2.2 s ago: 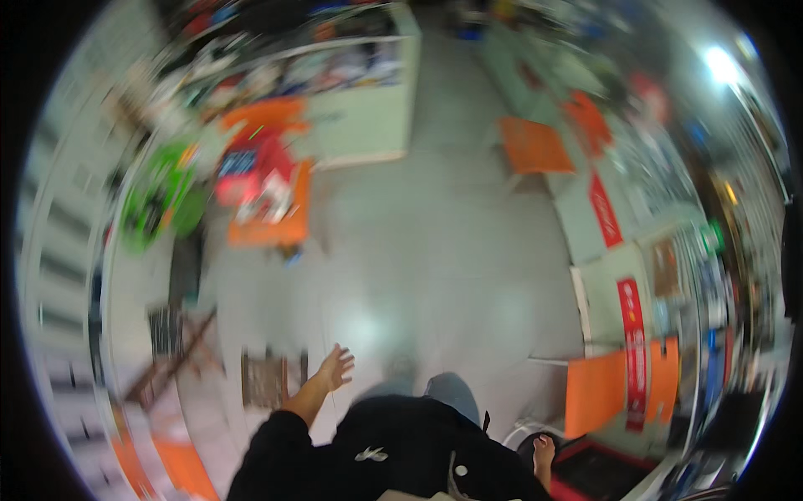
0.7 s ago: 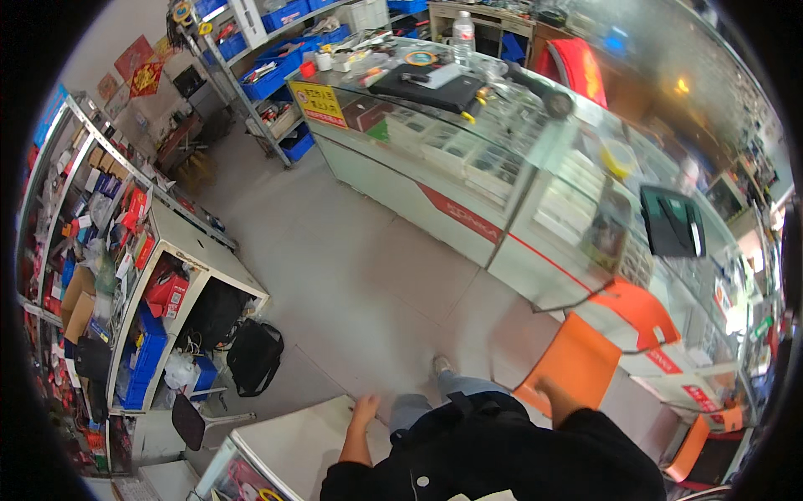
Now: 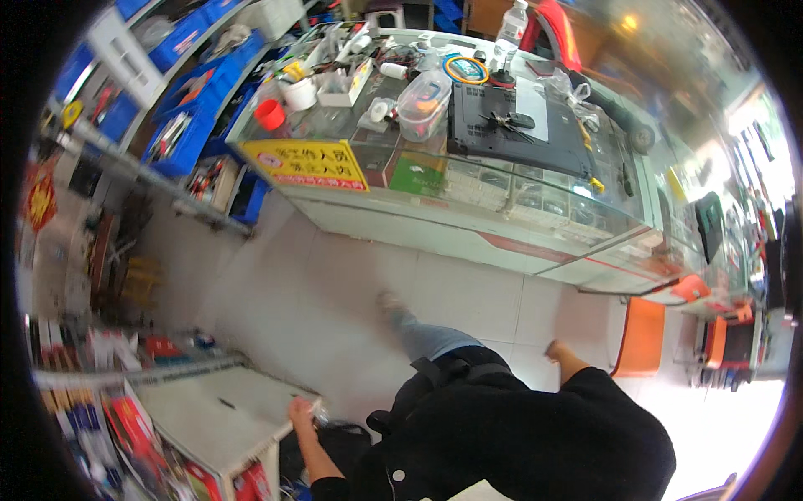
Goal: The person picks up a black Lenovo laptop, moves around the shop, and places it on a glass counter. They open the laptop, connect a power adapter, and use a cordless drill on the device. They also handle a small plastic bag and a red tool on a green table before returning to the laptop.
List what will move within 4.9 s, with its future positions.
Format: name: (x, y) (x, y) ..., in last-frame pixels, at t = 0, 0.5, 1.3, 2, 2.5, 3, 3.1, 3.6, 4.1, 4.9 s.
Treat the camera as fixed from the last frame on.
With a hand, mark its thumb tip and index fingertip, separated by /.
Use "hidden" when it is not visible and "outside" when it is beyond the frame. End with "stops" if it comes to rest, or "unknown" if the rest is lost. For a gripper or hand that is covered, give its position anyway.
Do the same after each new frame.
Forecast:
black Lenovo laptop: (517, 128) (517, 128) (517, 128) (517, 128) (517, 128) (517, 128) (517, 128) (517, 128) (517, 128) (508, 147)
bunch of keys with black fob: (512, 121) (510, 123) (519, 134) (481, 126) (449, 132) (430, 143) (418, 131) (421, 118) (423, 106) (423, 106)
clear plastic box with blue handle: (424, 104) (424, 104) (424, 104) (424, 104) (428, 98) (421, 101) (406, 92) (400, 91) stops
pair of marker pens: hidden (416, 108) (416, 108) (416, 108) (422, 98) (400, 72) (390, 68) (331, 91) (348, 126) (429, 128)
left hand: (297, 399)/(302, 400) (263, 356)/(267, 360) (247, 250)/(251, 251) (420, 145)/(448, 111) (411, 126)/(424, 106) (392, 93)/(399, 59) (385, 88)/(386, 56) (330, 112)/(325, 81) (348, 139)/(359, 134) (443, 129)/(437, 136)
right hand: (545, 351)/(548, 354) (527, 141)/(525, 128) (546, 126)/(551, 121) (500, 113)/(499, 115) (465, 114)/(464, 118) (453, 121)/(452, 129) (438, 111)/(437, 118) (434, 103)/(440, 100) (554, 158)/(563, 156) (580, 167)/(592, 164)

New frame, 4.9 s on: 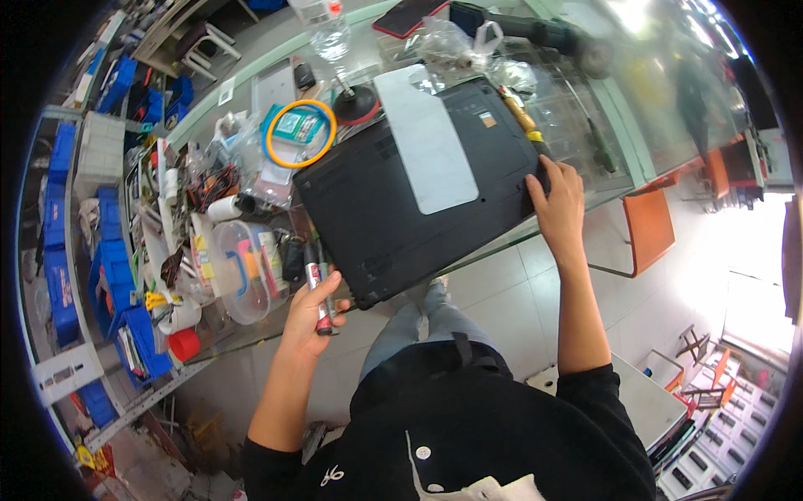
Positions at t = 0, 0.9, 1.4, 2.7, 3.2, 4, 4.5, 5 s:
black Lenovo laptop: (420, 190) (413, 199) (533, 93) outside (540, 489) (494, 393) (426, 265) (414, 238)
pair of marker pens: (317, 282) (320, 272) (290, 218) (542, 444) (542, 443) (417, 324) (323, 320) (334, 315)
left hand: (333, 273)/(332, 269) (331, 271)/(326, 278) (295, 251)/(304, 213) (539, 496)/(542, 473) (545, 492)/(543, 472) (421, 393)/(436, 362) (326, 342)/(329, 322) (348, 326)/(340, 314)
right hand: (531, 178)/(546, 157) (499, 275)/(481, 227) (573, 174)/(596, 136) outside outside/(513, 490) (527, 415)/(529, 388) (482, 285)/(487, 267) (468, 258)/(472, 249)

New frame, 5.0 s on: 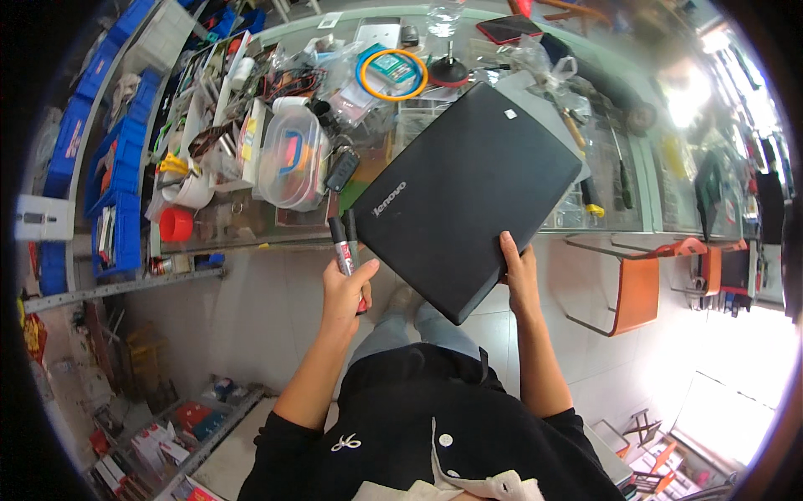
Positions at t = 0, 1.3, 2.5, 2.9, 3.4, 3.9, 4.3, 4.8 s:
black Lenovo laptop: (467, 198) (480, 185) (480, 185) (480, 185) (480, 185) hidden hidden hidden
pair of marker pens: (348, 257) (127, 280) (145, 113) (201, 14) outside outside outside outside
left hand: (373, 259)/(363, 250) (121, 279)/(133, 264) unknown
right hand: (505, 234)/(502, 235) (208, 305)/(216, 303) (141, 118)/(153, 115) (192, 24)/(202, 19) outside outside outside outside

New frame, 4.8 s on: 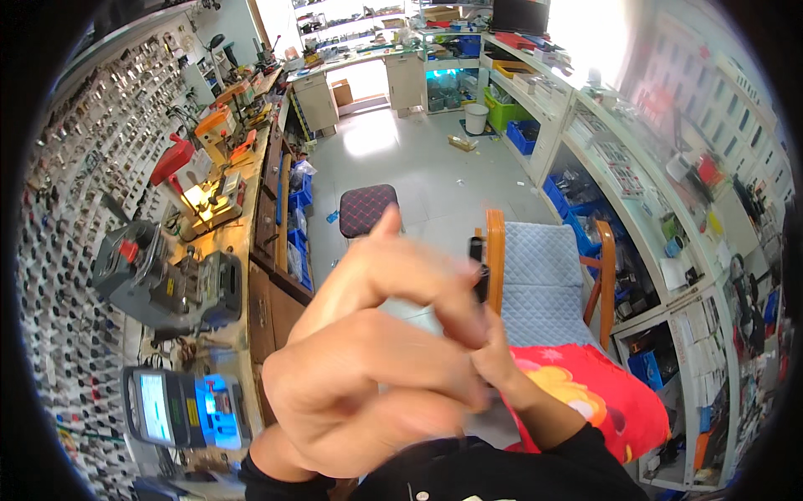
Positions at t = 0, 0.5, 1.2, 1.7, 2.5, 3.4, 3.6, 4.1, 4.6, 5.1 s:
pair of marker pens: (479, 267) (631, 113) (478, 69) (475, 66) (414, 25) hidden hidden hidden hidden hidden
left hand: (445, 417)/(418, 385) (431, 122)/(440, 127) (334, 32)/(323, 32) (357, 38)/(348, 36) (364, 14)/(360, 10) (366, 59)/(361, 60) (390, 74)/(381, 77) (402, 92)/(402, 98) (459, 148)/(464, 155) (489, 267)/(465, 267)
right hand: (449, 333)/(450, 314) (511, 267)/(516, 264) (471, 77)/(472, 76) (467, 68)/(473, 67) (412, 25)/(417, 26) (381, 42)/(379, 42) (374, 64)/(370, 66) (365, 115)/(365, 116) (307, 221)/(303, 229) (515, 381)/(486, 419)

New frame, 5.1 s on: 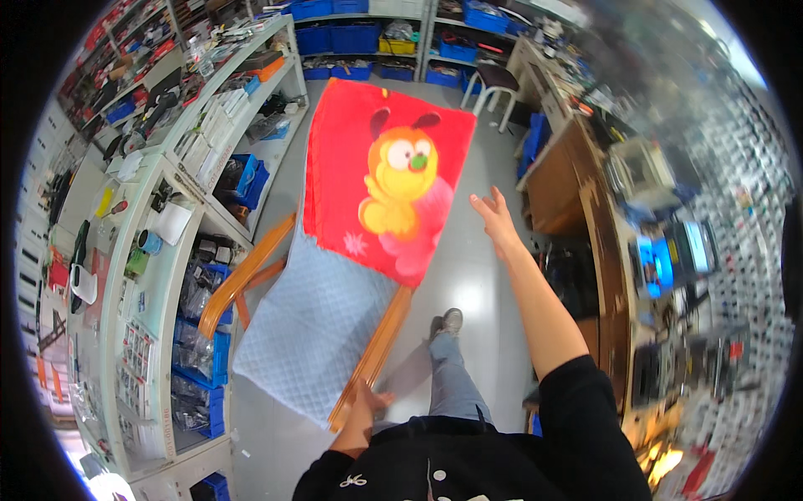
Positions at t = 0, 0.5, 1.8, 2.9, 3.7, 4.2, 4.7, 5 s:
left hand: (356, 376)/(380, 391) (296, 227)/(291, 241) outside outside (178, 15)/(178, 14) (147, 38)/(148, 38) (112, 85)/(110, 88) (157, 81)/(159, 82)
right hand: (474, 199)/(493, 193) (408, 129)/(415, 122) (365, 27)/(363, 28) (249, 52)/(249, 53) (172, 89)/(171, 91) (177, 96)/(178, 97) (127, 145)/(126, 149) (134, 113)/(135, 121)

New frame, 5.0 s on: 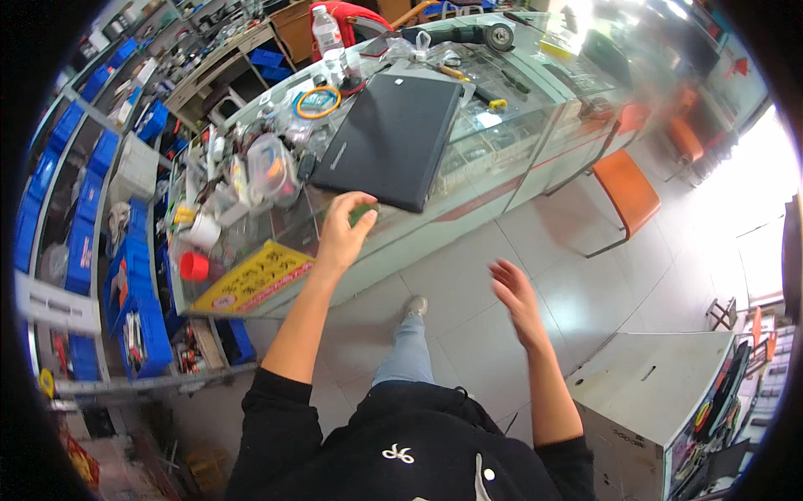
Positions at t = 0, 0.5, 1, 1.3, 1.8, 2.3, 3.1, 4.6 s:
black Lenovo laptop: (391, 138) (397, 139) (515, 122) (659, 298) (683, 342) (767, 256) (778, 295) (751, 363)
left hand: (374, 214)/(371, 202) (364, 122)/(348, 119) (424, 100)/(446, 116) (598, 244)/(604, 256) (677, 281)/(678, 294) (741, 193)/(736, 196) (766, 234)/(764, 245) (761, 338)/(754, 345)
right hand: (496, 288)/(500, 262) (421, 174)/(430, 186) (529, 217)/(558, 209) (636, 382)/(659, 372) (698, 460)/(706, 412) (754, 332)/(751, 321) (779, 291)/(773, 299) (714, 435)/(708, 453)

